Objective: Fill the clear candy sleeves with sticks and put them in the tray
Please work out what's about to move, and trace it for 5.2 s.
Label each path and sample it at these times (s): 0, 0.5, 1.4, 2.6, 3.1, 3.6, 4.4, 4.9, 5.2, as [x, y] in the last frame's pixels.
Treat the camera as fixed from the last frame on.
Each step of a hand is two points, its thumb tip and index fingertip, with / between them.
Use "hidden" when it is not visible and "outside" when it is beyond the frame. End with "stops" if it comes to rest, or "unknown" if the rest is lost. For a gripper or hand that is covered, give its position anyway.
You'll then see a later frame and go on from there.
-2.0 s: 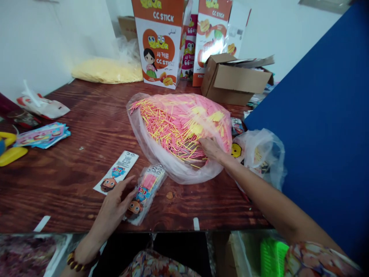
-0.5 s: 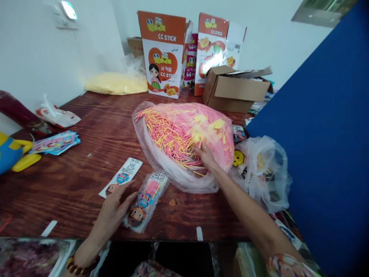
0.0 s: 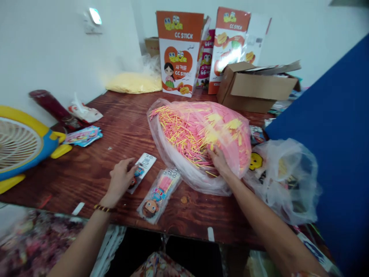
clear cartoon candy sleeve: [140, 171] [141, 171] [138, 170] [159, 189] [164, 187] [162, 182] [158, 177] [149, 177] [152, 178]
bunch of pink and yellow candy sticks: hidden hidden hidden [179, 159] [195, 150] [174, 163] [168, 165] [156, 167] [158, 165]
left hand: [138, 165]/[137, 161] [142, 161]/[137, 162] [136, 154]/[136, 155] [171, 171]/[167, 179] [170, 170]/[170, 179] [169, 166]/[170, 170] [158, 160]/[163, 160] [155, 160]/[159, 160] [154, 161]/[158, 161]

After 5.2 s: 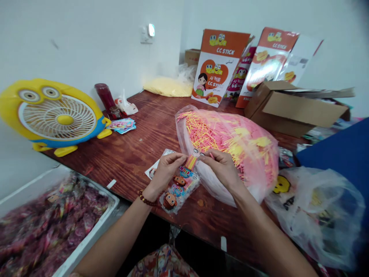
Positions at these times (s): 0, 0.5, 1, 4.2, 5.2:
clear cartoon candy sleeve: [185, 172] [181, 180] [178, 184] [178, 190] [178, 190]
clear cartoon candy sleeve: [158, 165] [158, 165] [158, 165] [162, 163] [165, 159]
bunch of pink and yellow candy sticks: [190, 163] [185, 170] [182, 176] [186, 181] [186, 181]
left hand: [187, 159]/[189, 160] [188, 176]/[185, 176] [184, 185]/[182, 181] [162, 153]/[164, 153] [171, 151]/[167, 150]
right hand: [199, 157]/[206, 164] [194, 166]/[201, 173] [190, 172]/[198, 178] [227, 156]/[231, 158] [227, 161]/[224, 162]

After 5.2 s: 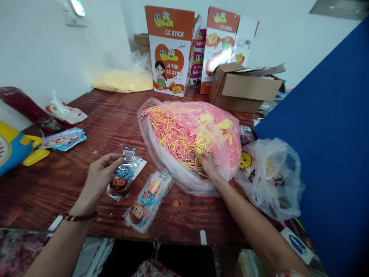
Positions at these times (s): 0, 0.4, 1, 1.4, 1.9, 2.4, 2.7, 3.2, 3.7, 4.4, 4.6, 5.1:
clear cartoon candy sleeve: [123, 171] [126, 177] [131, 175] [131, 184] [138, 190] [141, 189] [142, 188] [139, 185] [137, 178] [143, 182] [144, 182] [142, 185]
bunch of yellow candy sticks: [200, 148] [203, 148] [166, 159] [156, 153] [167, 149] [162, 156] [153, 166] [147, 172] [145, 167] [148, 170] stops
left hand: [126, 160]/[124, 158] [134, 164]/[130, 163] [128, 165]/[132, 162] [138, 168]/[136, 170] [142, 176]/[142, 184] [144, 176]/[147, 181] [145, 173]/[147, 175] [143, 170]/[145, 172] [134, 169]/[140, 168] [149, 181]/[148, 178] [148, 183]/[149, 179] [145, 185]/[143, 185]
right hand: [196, 152]/[194, 153] [201, 144]/[201, 144] [159, 162]/[160, 167] [148, 158]/[149, 161] [157, 149]/[158, 153] [156, 151]/[152, 154] [149, 160]/[147, 149] [144, 174]/[138, 157] [148, 166]/[152, 170] [149, 167]/[154, 165] [149, 168]/[154, 172] [149, 170]/[153, 173]

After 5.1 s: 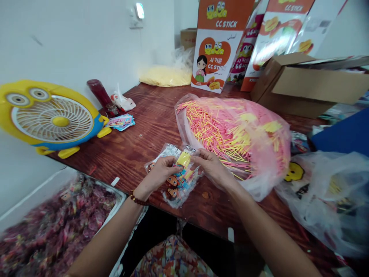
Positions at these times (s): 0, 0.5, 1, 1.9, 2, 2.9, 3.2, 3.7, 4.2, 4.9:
clear cartoon candy sleeve: [179, 169] [183, 183] stops
bunch of yellow candy sticks: [184, 159] [188, 174] stops
left hand: [186, 170]/[182, 169] [181, 183]/[179, 168] [161, 157]/[160, 152] [165, 155]/[162, 151] [165, 155]/[162, 151] [162, 150]/[162, 151] [160, 149]/[159, 151] [160, 149]/[161, 149] stops
right hand: [190, 158]/[192, 160] [196, 170]/[199, 176] [238, 149]/[236, 149] [235, 145]/[230, 146] [234, 145]/[230, 146] unknown

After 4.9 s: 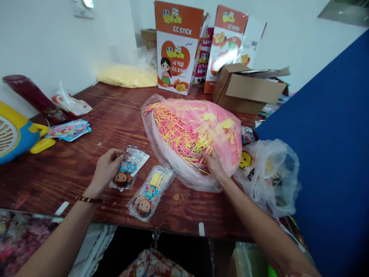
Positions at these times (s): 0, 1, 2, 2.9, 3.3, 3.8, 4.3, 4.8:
clear cartoon candy sleeve: [127, 167] [120, 167] [121, 173] [139, 188] [134, 194] [137, 195] [136, 193] [138, 191]
bunch of pink and yellow candy sticks: hidden hidden [208, 152] [165, 153] [148, 160] [157, 150] [153, 156] [155, 155]
left hand: [124, 156]/[124, 155] [127, 153]/[123, 154] [131, 158]/[126, 159] [144, 171]/[143, 176] [139, 174]/[137, 183] [138, 174]/[140, 182] stops
right hand: [203, 152]/[204, 151] [209, 148]/[212, 153] [203, 149]/[203, 151] [156, 158]/[156, 159] [144, 167]/[147, 170] [154, 147]/[154, 144] [149, 152]/[149, 150] [151, 148]/[152, 146]

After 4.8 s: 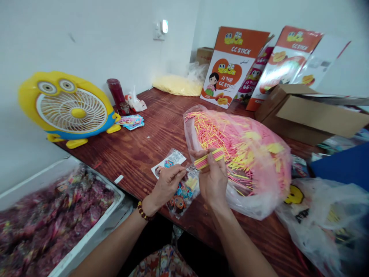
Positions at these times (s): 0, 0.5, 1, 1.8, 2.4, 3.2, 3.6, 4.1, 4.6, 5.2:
clear cartoon candy sleeve: [180, 187] [181, 185] [181, 182] [179, 182] [173, 229] [183, 227] [185, 234] [178, 232] [175, 233] [170, 255]
bunch of pink and yellow candy sticks: [208, 159] [196, 164] [188, 168] [184, 171] [185, 226] [193, 224] [192, 230] [182, 219] [177, 221] [174, 239]
left hand: [185, 170]/[185, 179] [188, 168]/[188, 170] [184, 167]/[184, 169] [180, 167]/[182, 170] [176, 167]/[181, 173] [167, 212]/[169, 205] [193, 234]/[194, 224] [183, 217]/[185, 213] [184, 226]/[185, 216] [182, 236]/[179, 228]
right hand: [210, 153]/[208, 152] [203, 157]/[191, 155] [197, 158]/[194, 160] [192, 158]/[187, 154] [219, 140]/[217, 149] [205, 218]/[205, 221] [206, 221]/[204, 223] [187, 214]/[190, 217] [185, 213]/[188, 218] [187, 214]/[186, 212]

